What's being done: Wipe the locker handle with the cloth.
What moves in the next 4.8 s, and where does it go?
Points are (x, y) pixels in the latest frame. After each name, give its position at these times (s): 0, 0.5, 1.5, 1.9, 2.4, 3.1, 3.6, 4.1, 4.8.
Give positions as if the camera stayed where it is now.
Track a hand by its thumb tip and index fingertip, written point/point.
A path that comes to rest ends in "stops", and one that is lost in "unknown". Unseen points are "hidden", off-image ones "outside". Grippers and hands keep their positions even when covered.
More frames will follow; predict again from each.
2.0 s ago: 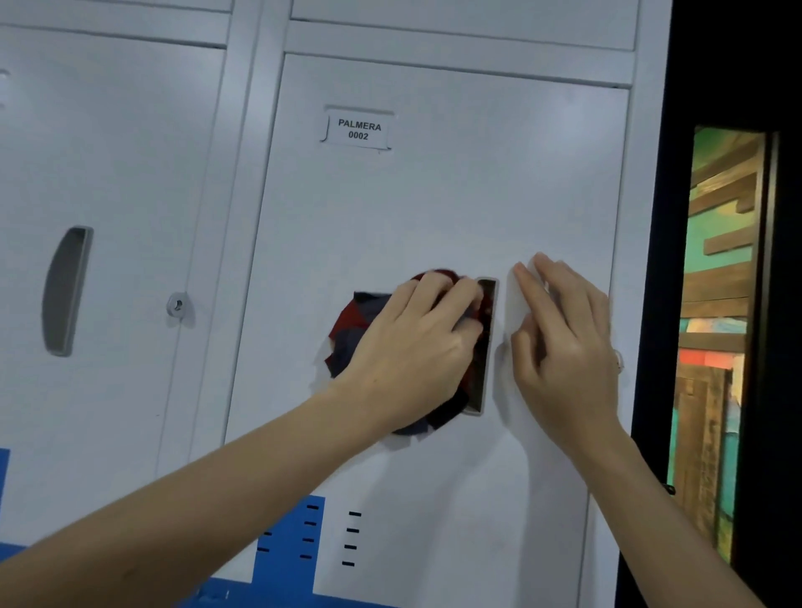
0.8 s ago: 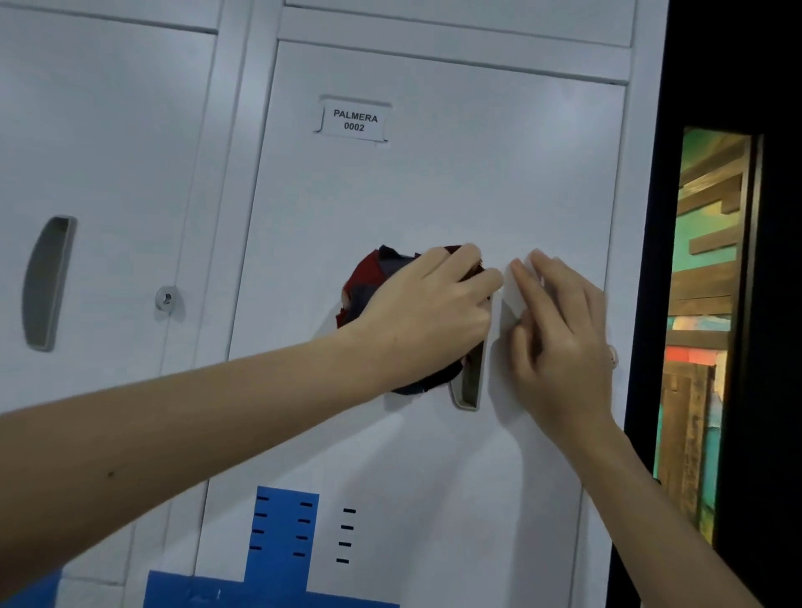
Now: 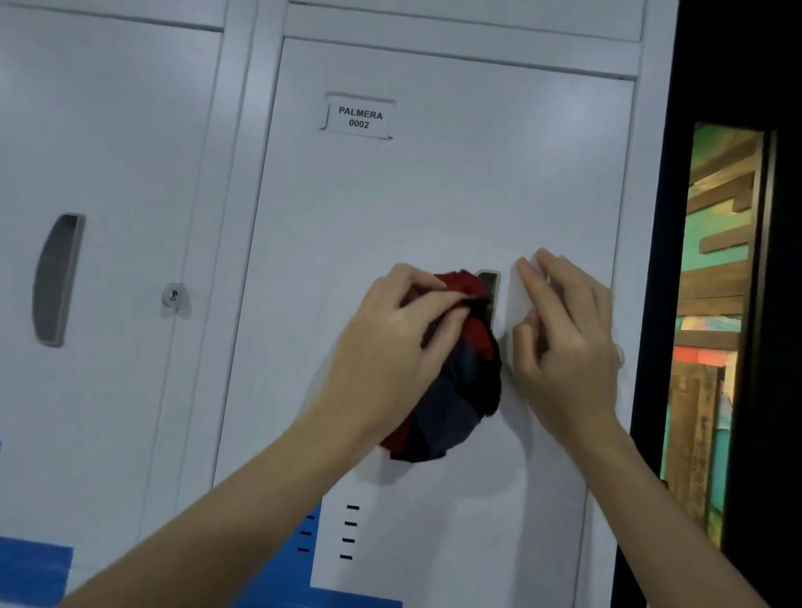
red and navy patchwork cloth: (446, 369) (465, 366) (447, 381) (428, 380) (425, 362) (432, 349) (427, 345) (432, 408) (517, 390)
left hand: (458, 300)/(459, 293) (487, 305)/(485, 322) (464, 327)/(451, 344) (455, 343)/(447, 364) (449, 330)/(453, 335) (460, 300)/(452, 327) (455, 303)/(447, 327) (429, 321)/(439, 330) (474, 356)/(482, 403)
right hand: (542, 312)/(531, 261) (540, 302)/(531, 262) (543, 313)/(532, 262) (542, 311)/(533, 260) (543, 311)/(532, 263) (541, 311)/(531, 263) (544, 310)/(534, 264) (572, 304)/(553, 264) (538, 340)/(552, 306)

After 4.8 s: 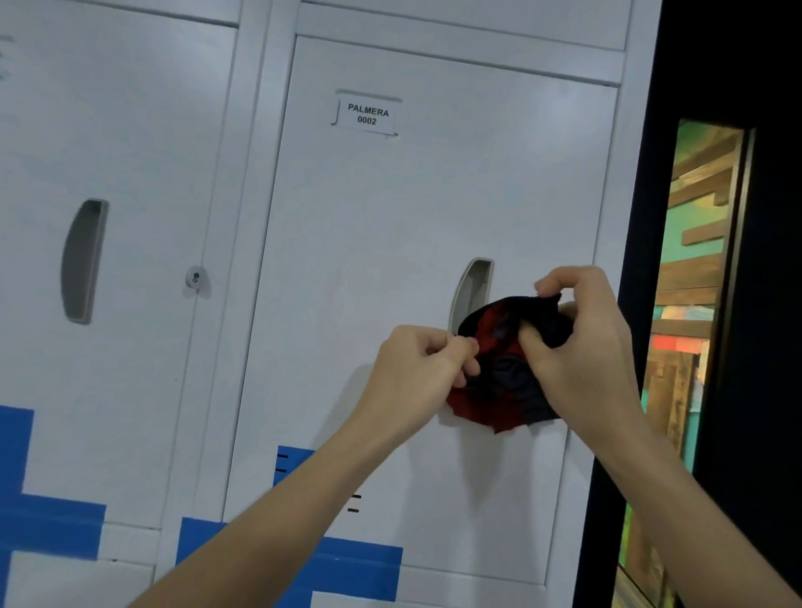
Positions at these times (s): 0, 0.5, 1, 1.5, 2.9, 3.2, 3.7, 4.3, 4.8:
red and navy patchwork cloth: (506, 364) (499, 347) (507, 351) (510, 333) (558, 337) (495, 381) (524, 366) stops
left hand: (469, 334)/(476, 374) (442, 339)/(453, 329) (437, 309)/(449, 292) (432, 308)/(432, 280) (430, 307)/(428, 277) stops
right hand: (525, 321)/(538, 290) (469, 337)/(488, 311) (503, 341)/(490, 298) (506, 330)/(487, 298) (557, 298)/(538, 255) (481, 357)/(470, 324) (504, 365)/(486, 353) (504, 361)/(486, 351) (503, 361)/(487, 345)

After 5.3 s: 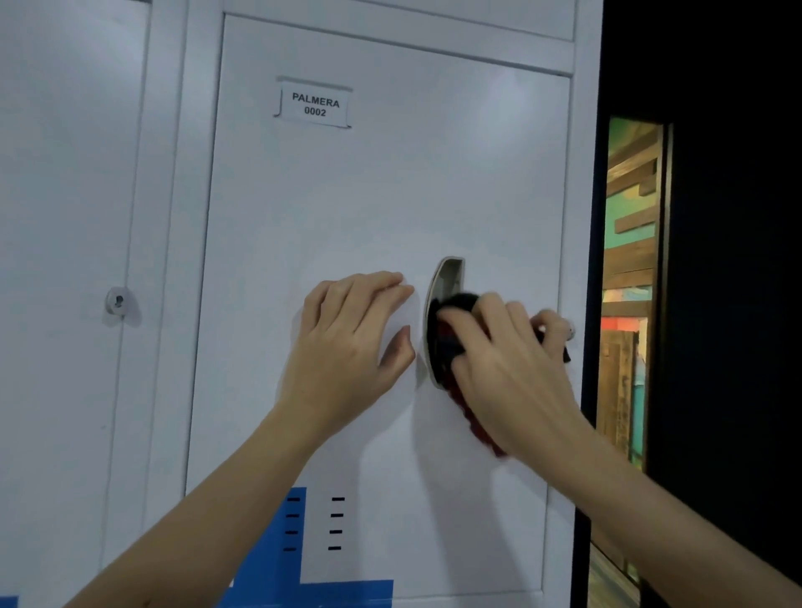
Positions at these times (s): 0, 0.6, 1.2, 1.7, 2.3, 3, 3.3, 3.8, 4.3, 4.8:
red and navy patchwork cloth: (491, 366) (496, 365) (488, 387) (447, 347) (448, 352) (496, 345) (510, 349) (468, 379) (485, 400) (465, 427)
left hand: (400, 318)/(397, 283) (400, 317)/(398, 282) (396, 318)/(397, 283) (395, 324)/(397, 282) (395, 322)/(397, 281) (383, 324)/(398, 286) stops
right hand: (477, 348)/(460, 315) (472, 331)/(468, 321) (465, 355)/(466, 355) (447, 293)/(440, 260) (452, 328)/(438, 296) (484, 322)/(475, 324) (478, 349)/(468, 332) (461, 345)/(448, 323) (473, 376)/(462, 355) (497, 379)/(470, 384)

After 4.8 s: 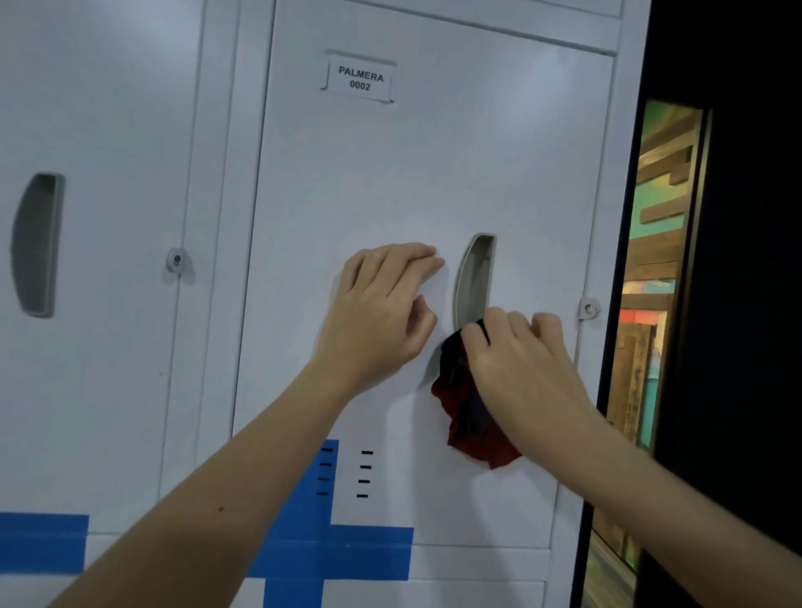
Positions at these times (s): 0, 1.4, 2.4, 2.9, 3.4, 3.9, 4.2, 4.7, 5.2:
red and navy patchwork cloth: (489, 394) (499, 395) (500, 349) (473, 306) (479, 311) (538, 279) (540, 289) (520, 378) (471, 387)
right hand: (523, 350)/(496, 354) (545, 367)/(505, 349) (513, 331)/(507, 280) (508, 296)/(488, 270) (503, 295)/(474, 261) (513, 253)/(515, 261) (513, 274)/(524, 276) (498, 374)/(492, 347) (489, 380)/(466, 348)

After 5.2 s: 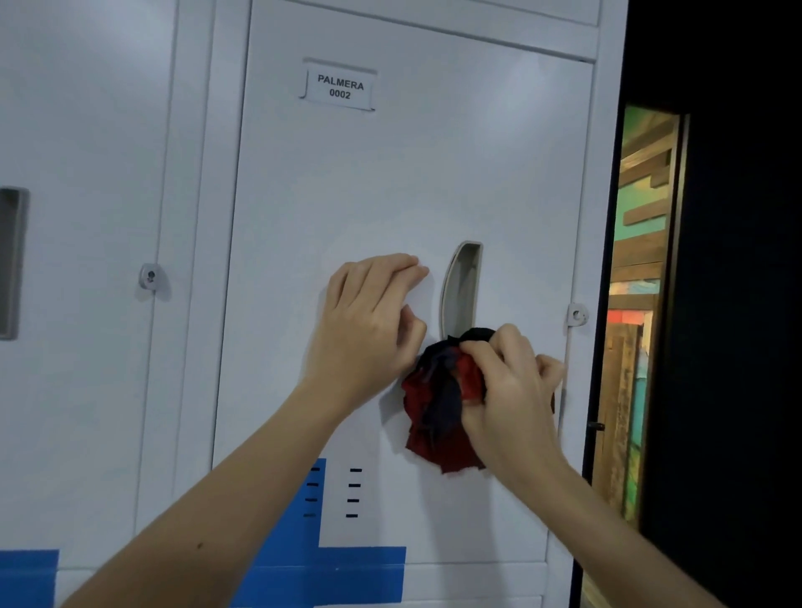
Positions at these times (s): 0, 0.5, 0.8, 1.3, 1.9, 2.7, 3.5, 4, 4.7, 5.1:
red and navy patchwork cloth: (461, 399) (446, 291) (431, 352) (444, 292) (479, 394) (472, 315) (483, 317) (490, 388) (523, 290) (479, 386)
left hand: (401, 304)/(412, 267) (382, 291)/(396, 247) (381, 296)/(399, 250) (380, 291)/(398, 247) (382, 293)/(398, 256) (387, 293)/(402, 258) stops
right hand: (479, 390)/(455, 358) (466, 257)/(461, 253) (454, 312)/(441, 311) (467, 259)/(463, 264) (504, 370)/(486, 342) (493, 289)/(481, 257) (508, 279)/(503, 276) (474, 387)/(462, 355) (538, 276)/(529, 233) (466, 369)/(446, 336)

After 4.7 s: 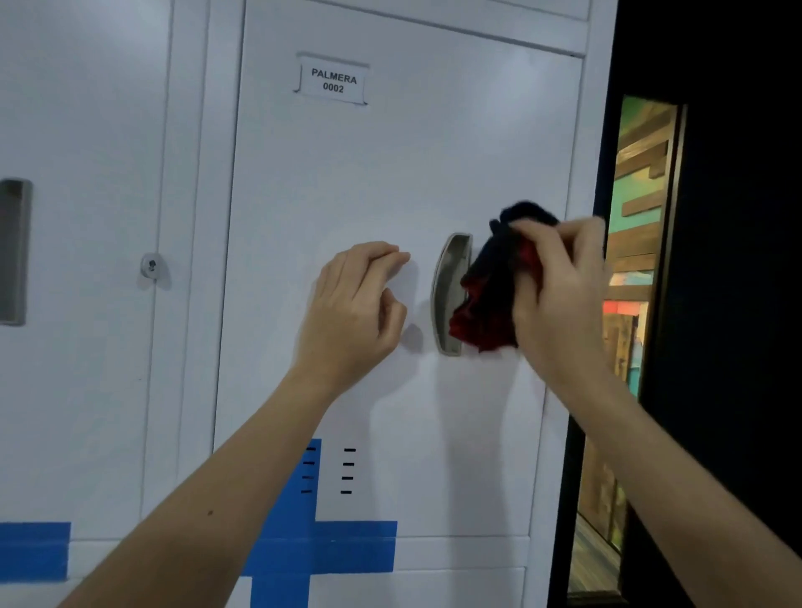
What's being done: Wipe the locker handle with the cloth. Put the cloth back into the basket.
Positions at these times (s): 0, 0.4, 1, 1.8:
red and navy patchwork cloth: (509, 281) (467, 372) (402, 451) outside
left hand: (380, 287)/(394, 252) (379, 288)/(393, 252) (350, 417)/(367, 403) outside
right hand: (524, 267)/(515, 226) (454, 356)/(436, 325) (426, 416)/(416, 391) outside

